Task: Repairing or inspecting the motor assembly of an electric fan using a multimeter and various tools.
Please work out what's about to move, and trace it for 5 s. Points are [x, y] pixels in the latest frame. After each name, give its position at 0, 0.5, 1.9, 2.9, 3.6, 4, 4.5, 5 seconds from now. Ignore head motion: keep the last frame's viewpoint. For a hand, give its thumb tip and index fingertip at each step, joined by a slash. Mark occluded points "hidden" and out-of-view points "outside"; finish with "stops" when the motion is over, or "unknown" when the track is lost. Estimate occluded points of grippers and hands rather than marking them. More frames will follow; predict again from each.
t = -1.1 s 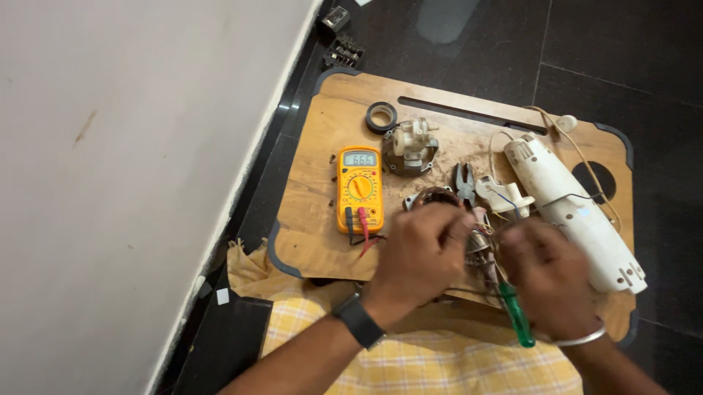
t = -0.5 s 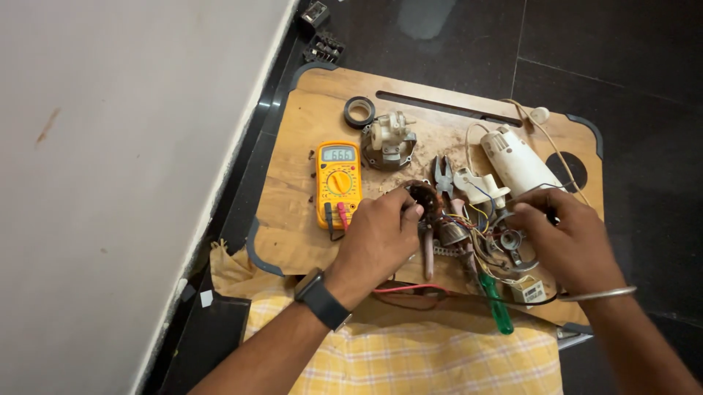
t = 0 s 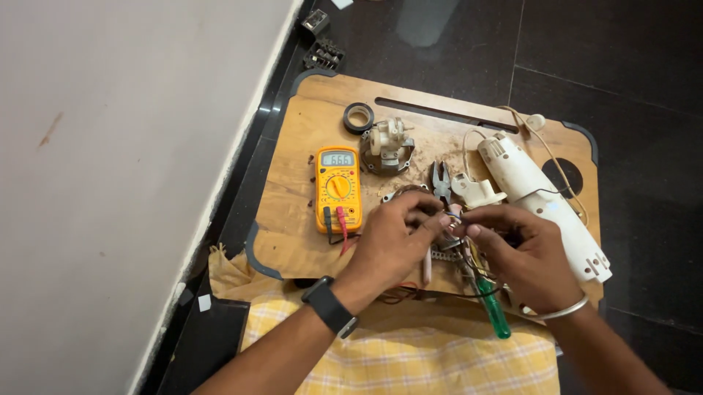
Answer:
red multimeter probe with lead: [423, 228] [428, 226] [426, 270] [422, 229] [433, 230] [472, 224] [477, 225] [474, 217]
black multimeter probe with lead: [470, 236] [472, 239] [513, 232] [523, 217] [467, 250] [473, 271] [479, 284] [475, 277]
left hand: [445, 219]/[439, 210] [444, 214]/[448, 214] [436, 209]/[436, 207] [444, 218]/[443, 211] [459, 221]/[458, 216] [390, 179]/[386, 165] [332, 194]/[339, 191] [342, 192]/[344, 186]
right hand: [475, 229]/[467, 221] [473, 229]/[468, 217] [507, 221]/[528, 217] [529, 210]/[543, 220] [474, 242]/[467, 226] [470, 236]/[458, 235] [479, 229]/[470, 235] [474, 225]/[470, 229]

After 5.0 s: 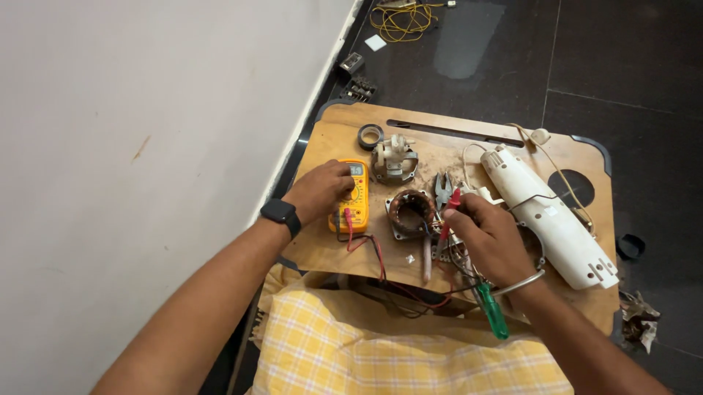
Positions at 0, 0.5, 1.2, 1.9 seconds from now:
left hand: [347, 195]/[350, 191] [347, 197]/[346, 191] [347, 197]/[346, 188] [351, 219]/[336, 210]

